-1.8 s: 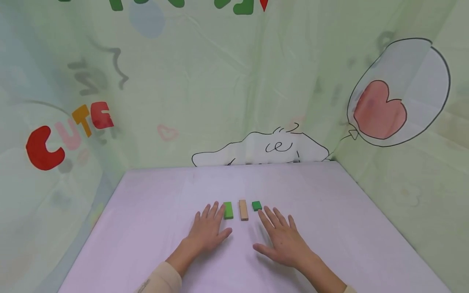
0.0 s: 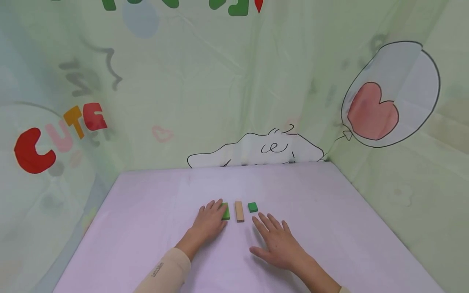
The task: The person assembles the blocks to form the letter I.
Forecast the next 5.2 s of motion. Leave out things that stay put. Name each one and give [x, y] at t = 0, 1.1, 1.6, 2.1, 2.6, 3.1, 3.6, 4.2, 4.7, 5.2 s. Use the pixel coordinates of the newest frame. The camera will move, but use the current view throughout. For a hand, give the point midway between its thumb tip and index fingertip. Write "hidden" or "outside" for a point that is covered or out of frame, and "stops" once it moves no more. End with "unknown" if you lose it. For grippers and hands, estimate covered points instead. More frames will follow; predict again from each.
light green rectangular block: [226, 212] [227, 213] [233, 220] [239, 230] [242, 238] [243, 244] [246, 253] stops
left hand: [238, 213] [237, 212] [244, 219] [250, 228] [253, 236] [255, 243] [257, 252] [260, 256] [258, 265] [257, 266]

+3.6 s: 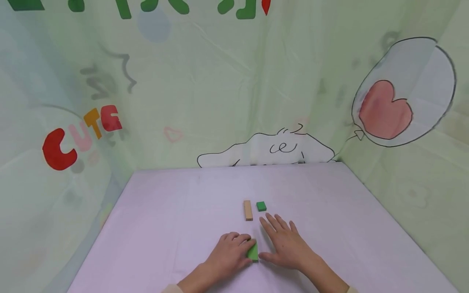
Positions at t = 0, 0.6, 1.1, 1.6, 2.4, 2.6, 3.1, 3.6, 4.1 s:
left hand: [265, 250] [267, 254] [265, 263] stops
right hand: [271, 235] [270, 236] [271, 234] [263, 219] [260, 207] stops

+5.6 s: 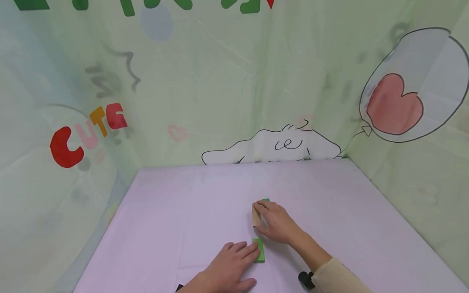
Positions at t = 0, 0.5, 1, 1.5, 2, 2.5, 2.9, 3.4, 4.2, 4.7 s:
long natural wood block: [256, 216] [256, 218] [256, 220] [255, 222] [255, 225] [256, 227] stops
right hand: [266, 215] [266, 216] [265, 219] [265, 222] [265, 224] [265, 227] stops

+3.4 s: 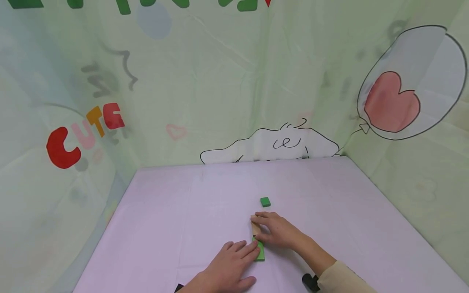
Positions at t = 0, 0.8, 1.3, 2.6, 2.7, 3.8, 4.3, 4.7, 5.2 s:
right hand: [265, 227] [264, 227] [265, 227] [266, 226] [266, 226] [274, 204] stops

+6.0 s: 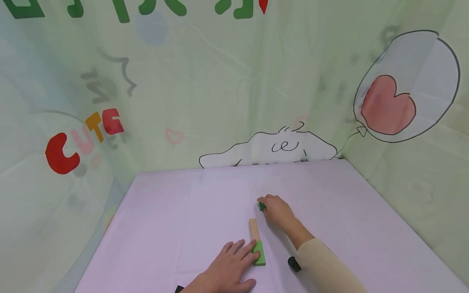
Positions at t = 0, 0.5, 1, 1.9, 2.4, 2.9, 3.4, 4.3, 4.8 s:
small dark green square block: [262, 206] [261, 206] [256, 207] [251, 210] stops
right hand: [273, 205] [271, 204] [266, 206] [260, 209] [260, 210] [260, 211] [260, 211] [260, 207] [266, 204]

